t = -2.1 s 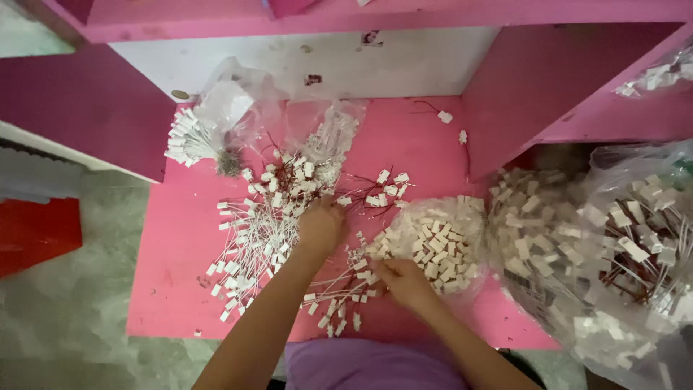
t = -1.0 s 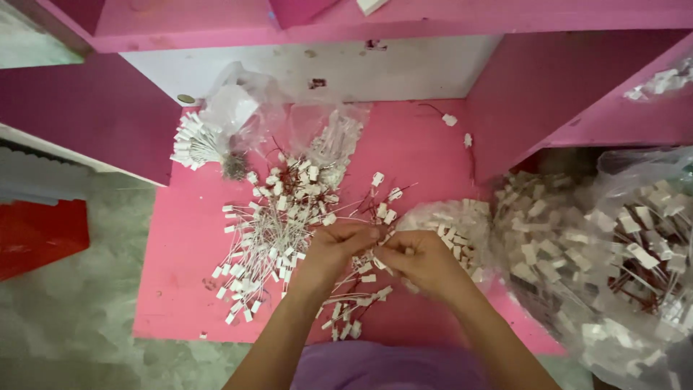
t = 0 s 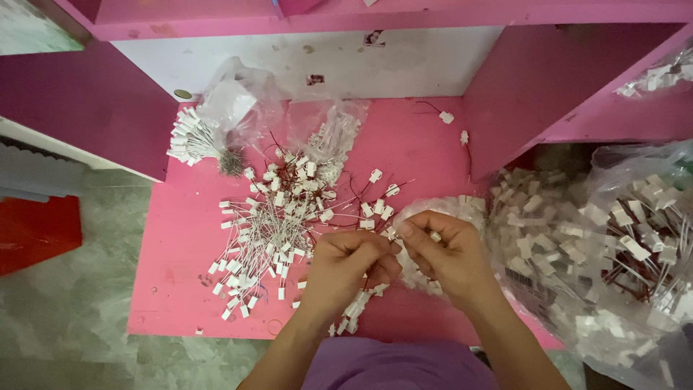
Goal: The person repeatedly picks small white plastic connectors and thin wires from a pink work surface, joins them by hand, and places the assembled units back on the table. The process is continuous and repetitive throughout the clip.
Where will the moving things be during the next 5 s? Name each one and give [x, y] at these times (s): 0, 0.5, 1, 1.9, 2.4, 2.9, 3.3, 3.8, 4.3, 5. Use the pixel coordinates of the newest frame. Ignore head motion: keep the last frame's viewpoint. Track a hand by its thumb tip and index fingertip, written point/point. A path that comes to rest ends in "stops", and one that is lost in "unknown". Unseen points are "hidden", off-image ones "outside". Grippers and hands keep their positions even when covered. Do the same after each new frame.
white connector with red wires: [377, 264] [374, 256] [374, 255] [375, 257] [375, 258] [372, 260] [371, 251] [370, 254] [376, 275] hidden
handful of white connector housings: [433, 238] [421, 268] [432, 274] [436, 277] [436, 257] [430, 259] [429, 269] [427, 280] hidden hidden
left hand: [380, 241]/[396, 249] [373, 247]/[384, 254] [375, 252]/[381, 261] [378, 260]/[383, 273] [374, 256]/[381, 271] [375, 256]/[383, 269] [372, 248]/[377, 260] [349, 252]/[351, 251] [341, 254]/[344, 238] [373, 254]/[375, 248]
right hand: [406, 229]/[401, 239] [404, 224]/[390, 221] [411, 237]/[390, 226] [410, 245]/[401, 233] [401, 254]/[392, 242] [399, 255]/[391, 241] [392, 242]/[380, 234] [413, 244]/[403, 244] [399, 259]/[392, 262] [389, 254]/[381, 260]

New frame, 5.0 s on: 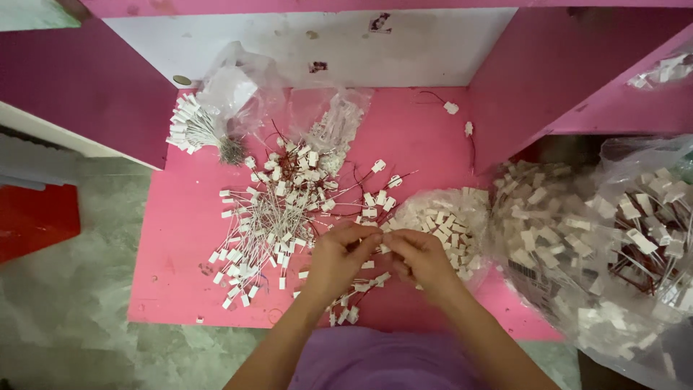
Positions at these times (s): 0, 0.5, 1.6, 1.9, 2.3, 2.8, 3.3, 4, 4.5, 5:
handful of white connector housings: hidden [422, 274] hidden hidden hidden [360, 290] [327, 294] hidden hidden hidden
white connector with white wires: hidden hidden hidden hidden [204, 261] [230, 249] [287, 251] [282, 252] [302, 268] [311, 270]
left hand: [376, 239]/[377, 233] [379, 243]/[380, 231] [361, 273]/[359, 268] [225, 251]/[224, 247] [197, 254]/[199, 253] [222, 229]/[233, 229] [277, 241]/[286, 238] [287, 227]/[292, 232] [298, 267]/[302, 271] [310, 273]/[316, 280]
right hand: [391, 239]/[382, 245] [401, 232]/[400, 237] [375, 269]/[373, 272] [373, 266]/[373, 267] [366, 258]/[371, 253] [319, 253]/[310, 261] [292, 255]/[284, 265] [316, 262]/[310, 256] [330, 238]/[326, 246] [334, 242]/[331, 243]

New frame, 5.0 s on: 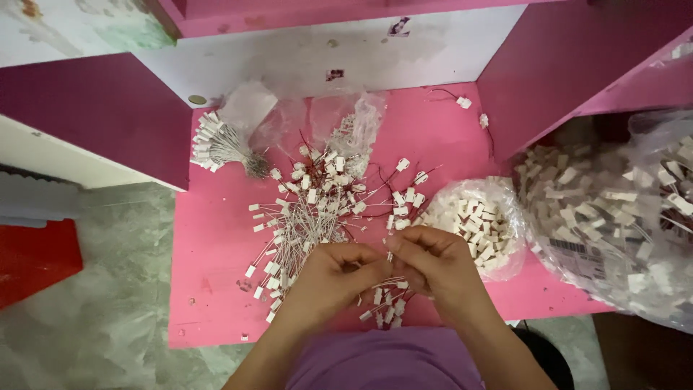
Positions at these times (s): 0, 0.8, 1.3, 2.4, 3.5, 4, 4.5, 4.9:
handful of white connector housings: hidden [406, 265] [411, 274] [415, 284] hidden hidden [450, 287] [448, 285]
white connector with white wires: [381, 271] [361, 283] [363, 286] [362, 279] [369, 281] [366, 281] hidden hidden
left hand: [384, 273]/[388, 279] [366, 276]/[370, 279] [370, 275]/[371, 281] [372, 262]/[370, 272] [362, 266]/[360, 277] [364, 273]/[364, 282] [397, 275]/[395, 281] [398, 274]/[395, 277]
right hand: [398, 242]/[393, 245] [422, 248]/[386, 238] [405, 254]/[383, 242] [399, 255]/[385, 255] [432, 254]/[434, 250] [423, 273]/[413, 255] [425, 268]/[414, 252] [430, 260]/[413, 251]

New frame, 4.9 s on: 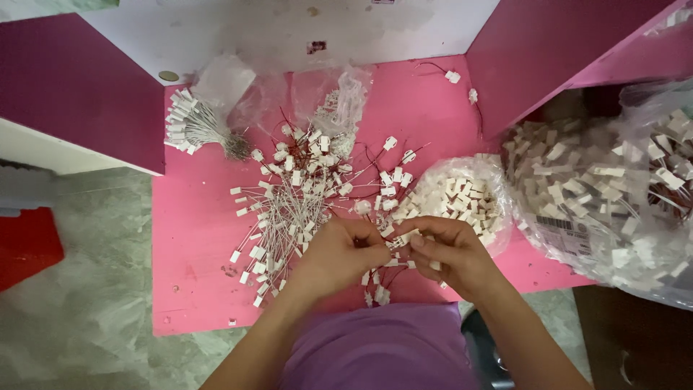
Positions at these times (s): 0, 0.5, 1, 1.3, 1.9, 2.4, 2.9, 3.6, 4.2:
handful of white connector housings: [435, 264] [421, 242] [413, 246] [412, 260] [437, 274] [418, 266] [423, 266] [430, 271] [425, 277]
white connector with red wires: [375, 224] [381, 238] [379, 239] [379, 241] [396, 274] hidden hidden hidden hidden
white connector with thin wires: hidden hidden hidden hidden hidden [387, 235] [393, 237] [395, 239] [393, 251]
left hand: [385, 255]/[382, 258] [380, 251]/[380, 259] [380, 245]/[377, 254] [374, 248]/[377, 255] [342, 220]/[339, 218] [358, 213]/[351, 207] [388, 245]/[392, 228] [388, 246]/[392, 229] [387, 257]/[390, 242]
right hand: [417, 239]/[400, 231] [400, 244]/[388, 237] [389, 245]/[380, 237] [392, 243]/[381, 234] [421, 249]/[412, 250] [400, 238]/[395, 245] [408, 234]/[405, 235] [411, 237]/[411, 242] [402, 247]/[401, 250]

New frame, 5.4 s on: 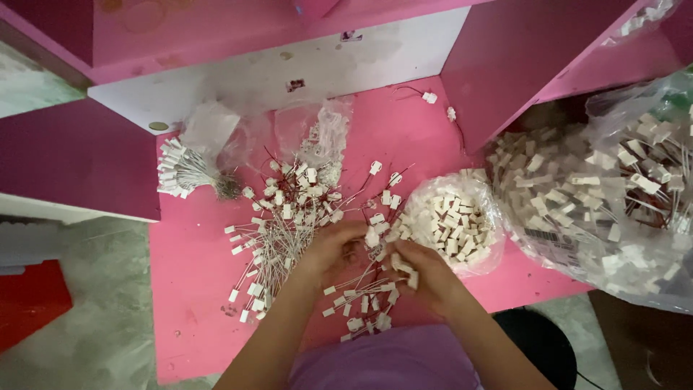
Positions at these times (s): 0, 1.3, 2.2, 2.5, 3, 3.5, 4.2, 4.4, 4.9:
handful of white connector housings: [406, 271] hidden hidden [398, 257] [404, 282] [413, 283] [403, 283] [399, 285] [416, 281]
white connector with red wires: [372, 236] [362, 255] [364, 265] [354, 281] [345, 289] [340, 292] [355, 275] [359, 271] [357, 279]
left hand: [365, 228]/[368, 228] [349, 228]/[356, 227] [370, 255]/[377, 258] [363, 256]/[366, 265] [352, 266]/[355, 275] [354, 273]/[356, 283] [354, 266]/[357, 276] [358, 267]/[359, 274] [361, 250]/[364, 254]
right hand: [400, 243]/[388, 252] [367, 256]/[369, 274] [383, 232]/[375, 236] [400, 236]/[373, 224] [385, 264]/[366, 241] [393, 254]/[376, 248] [382, 250]/[371, 248] [378, 255]/[367, 255] [393, 250]/[386, 247]

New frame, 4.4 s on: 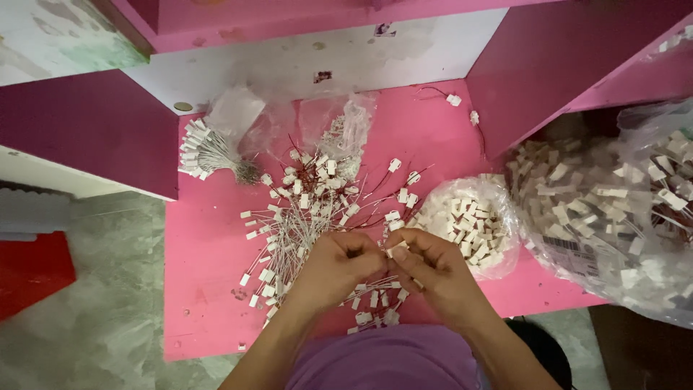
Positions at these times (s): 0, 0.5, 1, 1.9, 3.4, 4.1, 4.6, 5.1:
handful of white connector housings: [418, 282] [433, 280] [449, 279] [442, 282] hidden [431, 276] hidden hidden
white connector with red wires: [377, 265] [374, 273] [385, 284] hidden hidden hidden hidden hidden
white connector with white wires: hidden hidden hidden hidden hidden [319, 245] [357, 232] [352, 252]
left hand: [378, 261]/[378, 268] [381, 244]/[382, 249] [380, 237]/[379, 229] [383, 260]/[380, 249] [410, 259]/[412, 246] [326, 247]/[317, 246] [350, 257]/[347, 249] [338, 230]/[344, 235]
right hand: [399, 250]/[387, 250] [412, 247]/[405, 244] [439, 253]/[429, 256] [424, 257]/[421, 266] [426, 240]/[424, 246] [416, 243]/[415, 255] [355, 255]/[352, 267] [357, 282]/[355, 285]

